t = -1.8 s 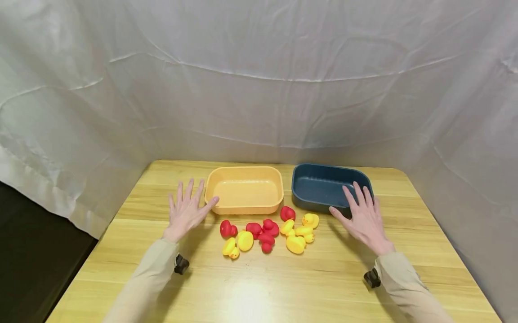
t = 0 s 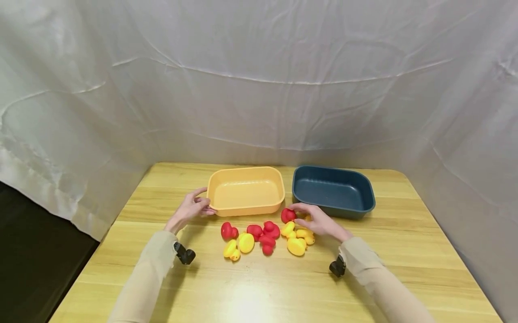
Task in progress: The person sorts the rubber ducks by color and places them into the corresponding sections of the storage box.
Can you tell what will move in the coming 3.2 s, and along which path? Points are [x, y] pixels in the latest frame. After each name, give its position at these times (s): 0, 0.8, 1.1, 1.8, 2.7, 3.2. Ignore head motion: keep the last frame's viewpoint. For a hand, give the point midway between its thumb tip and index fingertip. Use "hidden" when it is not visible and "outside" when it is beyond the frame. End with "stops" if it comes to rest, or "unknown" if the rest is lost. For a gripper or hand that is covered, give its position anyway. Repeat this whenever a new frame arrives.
red rubber duck: [288, 215] [289, 218] [289, 220] [288, 216] [272, 202] [258, 196]
right hand: [293, 215] [289, 221] [290, 223] [289, 221] [271, 205] [257, 197]

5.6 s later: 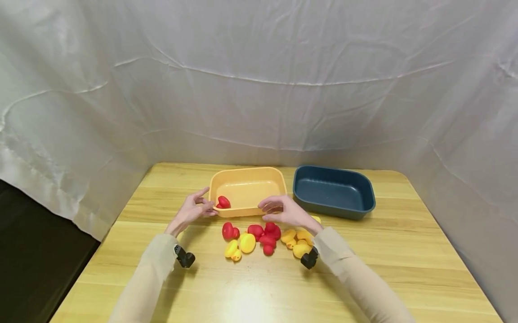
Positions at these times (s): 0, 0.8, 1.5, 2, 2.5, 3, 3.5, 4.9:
red rubber duck: [273, 231] [273, 231] [272, 230] [272, 230] [272, 230] [272, 228] [271, 223] [256, 190]
right hand: [263, 213] [271, 227] [270, 229] [271, 228] [270, 228] [269, 226] [268, 220] [254, 187]

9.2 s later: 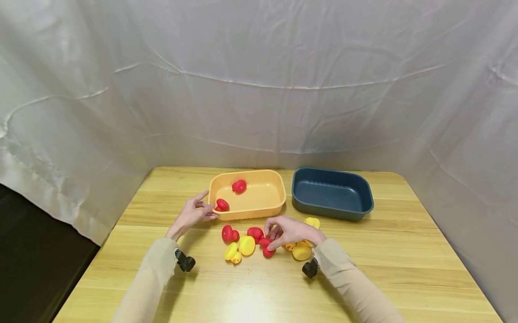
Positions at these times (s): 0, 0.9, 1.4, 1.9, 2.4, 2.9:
red rubber duck: [267, 247] [269, 247] [269, 245] [268, 239] [263, 223] [256, 208]
right hand: [269, 243] [269, 242] [268, 242] [268, 235] [264, 220] [259, 205]

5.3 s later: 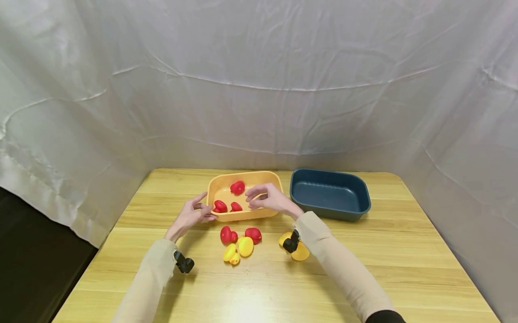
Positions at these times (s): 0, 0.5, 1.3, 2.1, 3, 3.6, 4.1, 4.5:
red rubber duck: [253, 235] [253, 235] [253, 235] [253, 235] [254, 234] [253, 225] [253, 211] [255, 200]
right hand: [249, 201] [254, 223] [255, 231] [254, 237] [255, 236] [254, 226] [254, 212] [256, 201]

